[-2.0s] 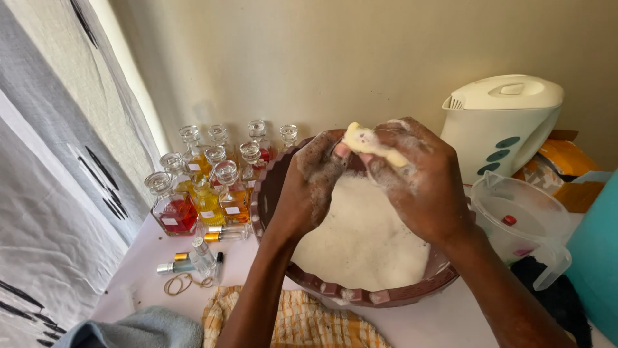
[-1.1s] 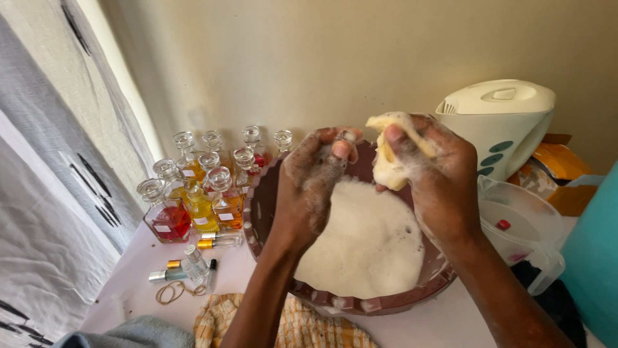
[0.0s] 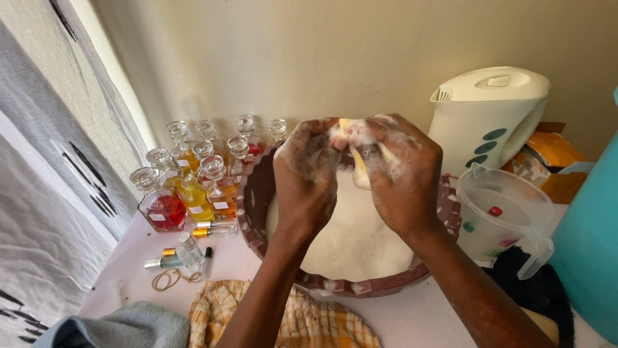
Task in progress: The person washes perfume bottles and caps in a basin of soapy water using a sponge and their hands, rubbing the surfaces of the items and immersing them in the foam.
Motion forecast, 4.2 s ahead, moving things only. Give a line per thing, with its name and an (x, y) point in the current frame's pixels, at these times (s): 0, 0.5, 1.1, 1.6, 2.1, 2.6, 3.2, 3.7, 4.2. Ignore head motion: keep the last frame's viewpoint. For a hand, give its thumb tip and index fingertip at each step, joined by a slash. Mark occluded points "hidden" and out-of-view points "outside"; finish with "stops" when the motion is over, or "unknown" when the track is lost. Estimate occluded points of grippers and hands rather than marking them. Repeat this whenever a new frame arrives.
yellow sponge with green scouring side: (363, 150) (367, 149) (375, 148) (378, 149) (379, 146) (377, 147) (380, 137) (361, 204) (363, 217)
small glass perfume vial with green cap: (333, 143) (335, 140) (338, 131) (340, 137) (338, 138) (336, 139) (320, 112) (327, 131) (323, 119)
left hand: (347, 138)/(342, 125) (354, 139)/(350, 127) (361, 126)/(351, 109) (367, 135)/(362, 119) (363, 140)/(363, 124) (363, 142)/(361, 128) (325, 114)/(327, 86) (336, 115)/(320, 104) (322, 104)/(305, 104)
right hand: (356, 132)/(352, 134) (362, 131)/(358, 126) (368, 128)/(370, 123) (374, 128)/(372, 125) (373, 134)/(369, 131) (373, 140)/(364, 135) (368, 144)/(361, 116) (365, 204)/(352, 197) (360, 207)/(347, 208)

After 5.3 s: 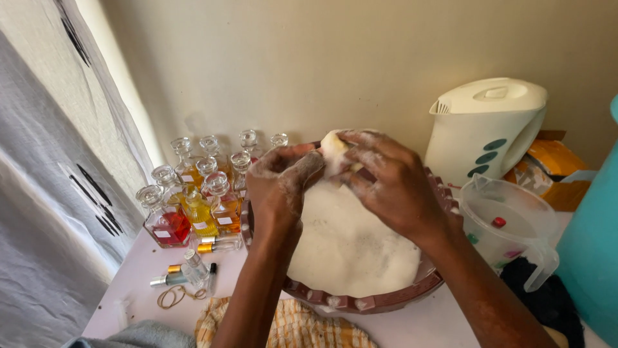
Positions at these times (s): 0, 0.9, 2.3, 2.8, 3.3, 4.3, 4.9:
yellow sponge with green scouring side: (335, 150) (349, 167) (325, 184) (324, 194) (350, 173) (340, 176) (328, 178)
small glass perfume vial with green cap: (319, 158) (331, 174) hidden hidden hidden hidden hidden
left hand: (327, 155)/(312, 147) (336, 177)/(335, 185) (319, 182)/(320, 195) (316, 191)/(318, 210) (324, 169)/(326, 206) (330, 173)/(334, 204) (320, 175)/(327, 206)
right hand: (337, 169)/(342, 161) (354, 162)/(348, 160) (331, 180)/(318, 182) (339, 193)/(328, 166) (358, 179)/(349, 184) (343, 172)/(352, 197) (327, 180)/(342, 201)

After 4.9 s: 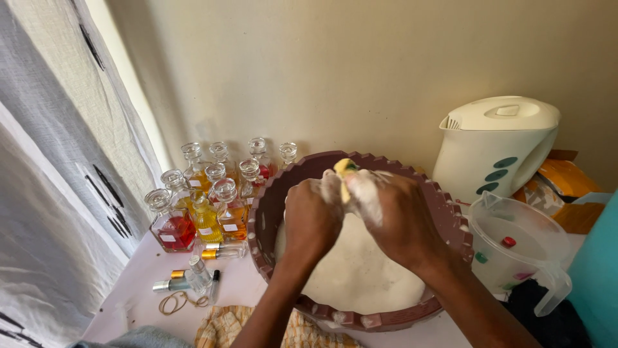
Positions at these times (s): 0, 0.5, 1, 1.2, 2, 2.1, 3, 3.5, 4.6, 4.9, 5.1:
yellow sponge with green scouring side: (347, 180) (342, 184) (339, 183) (347, 190) (350, 195) (353, 198) (365, 296) (354, 162) (337, 204) (336, 199) (336, 205)
small glass perfume vial with green cap: hidden hidden hidden hidden hidden hidden (330, 172) (338, 184) hidden hidden hidden
left hand: (334, 178)/(340, 210) (323, 166)/(326, 200) (326, 200)/(328, 213) (331, 171)/(336, 209) (328, 169)/(331, 209) (328, 169)/(328, 209) (331, 168)/(323, 201) (328, 165)/(335, 202) (320, 215)/(309, 221) (337, 208)/(323, 219) (316, 208)/(308, 220)
right hand: (345, 181)/(360, 204) (347, 180)/(354, 200) (350, 181)/(363, 207) (350, 186)/(362, 213) (352, 187)/(363, 216) (357, 176)/(361, 219) (363, 296)/(372, 296) (369, 177)/(356, 166) (353, 214)/(339, 196) (345, 196)/(339, 197) (343, 213)/(336, 196)

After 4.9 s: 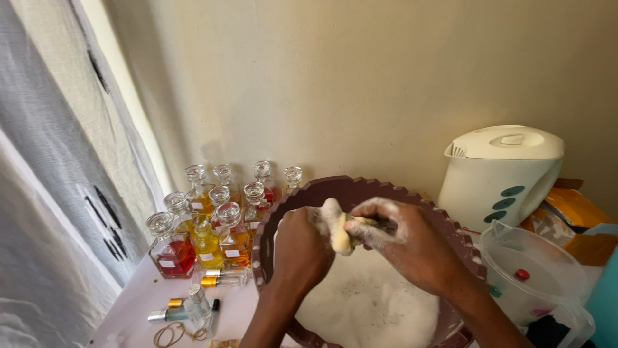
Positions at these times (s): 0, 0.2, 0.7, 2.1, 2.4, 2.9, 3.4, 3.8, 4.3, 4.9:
yellow sponge with green scouring side: (343, 227) (343, 233) (367, 225) (372, 210) (370, 210) (359, 206) (360, 287) (361, 239) (350, 229) (344, 276)
small glass perfume vial with green cap: hidden hidden (336, 228) (351, 213) (346, 212) (334, 205) (328, 184) (328, 185) (330, 185) (323, 180)
left hand: (342, 236)/(329, 246) (322, 235)/(314, 246) (330, 201)/(308, 239) (360, 215)/(365, 206) (374, 220)/(369, 218) (350, 217)/(334, 221) (336, 189)/(331, 196) (336, 181)/(337, 197) (329, 181)/(329, 194) (320, 177)/(318, 188)
right hand: (352, 225)/(346, 226) (350, 241)/(343, 224) (366, 228)/(362, 211) (378, 190)/(384, 194) (381, 196)/(380, 194) (371, 205)/(359, 195) (382, 282)/(348, 274) (378, 251)/(352, 226) (362, 237)/(355, 225) (357, 272)/(343, 271)

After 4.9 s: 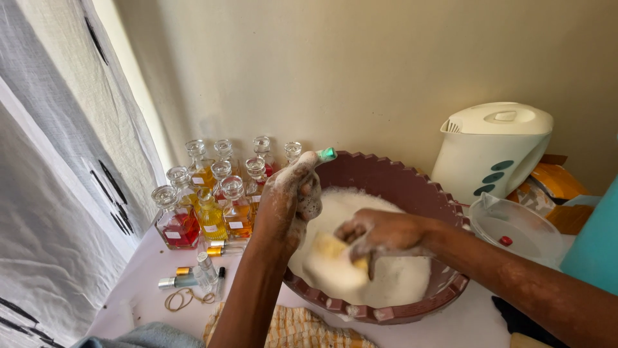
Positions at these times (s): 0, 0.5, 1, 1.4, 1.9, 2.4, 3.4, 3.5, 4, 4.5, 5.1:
yellow sponge with green scouring side: (337, 256) (361, 151) (322, 169) (330, 156) (351, 177) (349, 185) (359, 164) (351, 165) (368, 171) (393, 186) (383, 167)
small glass perfume vial with green cap: (317, 160) (325, 163) hidden hidden hidden (330, 159) hidden hidden hidden hidden (358, 182)
left hand: (313, 157)/(312, 168) (336, 164)/(336, 183) (327, 176)/(334, 186) (339, 174)/(339, 195) (344, 166)/(346, 182) (336, 150)/(336, 156) (351, 163)/(345, 179) (347, 165)/(347, 175) (366, 157)/(373, 163) (373, 182)/(371, 185) (373, 180)/(373, 180)
right hand: (350, 253)/(336, 252) (376, 141)/(365, 143) (343, 177)/(339, 163) (340, 151)/(345, 168) (358, 182)/(373, 178) (343, 175)/(342, 175) (351, 168)/(364, 146) (345, 176)/(352, 154) (361, 177)/(363, 177) (386, 166)/(387, 195) (379, 169)/(369, 188)

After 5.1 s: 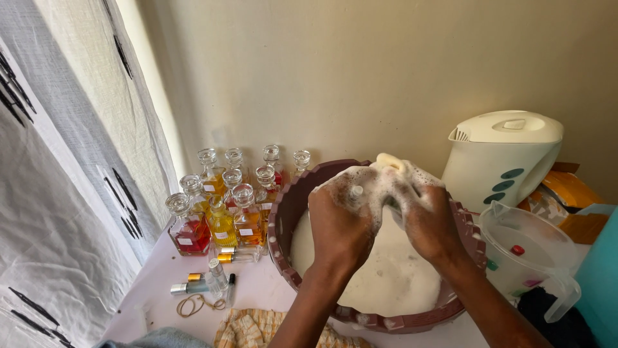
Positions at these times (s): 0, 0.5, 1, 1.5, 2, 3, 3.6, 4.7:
yellow sponge with green scouring side: (390, 174) (399, 184) (363, 185) (393, 176) (377, 180) (369, 172) (372, 171) (375, 160)
small glass perfume vial with green cap: (365, 189) (372, 192) (336, 185) (345, 189) (354, 192) (347, 193) (344, 193) (348, 176)
left hand: (380, 187)/(380, 187) (391, 192)/(384, 184) (363, 183)/(366, 187) (390, 188)/(384, 195) (369, 186)/(364, 191) (360, 187)/(364, 189) (372, 192)/(375, 203) (361, 176)/(359, 173)
right hand: (386, 176)/(375, 195) (405, 180)/(395, 146) (374, 180)/(357, 175) (405, 182)/(409, 196) (385, 187)/(370, 201) (385, 189)/(366, 200) (397, 189)/(389, 209) (386, 173)/(373, 168)

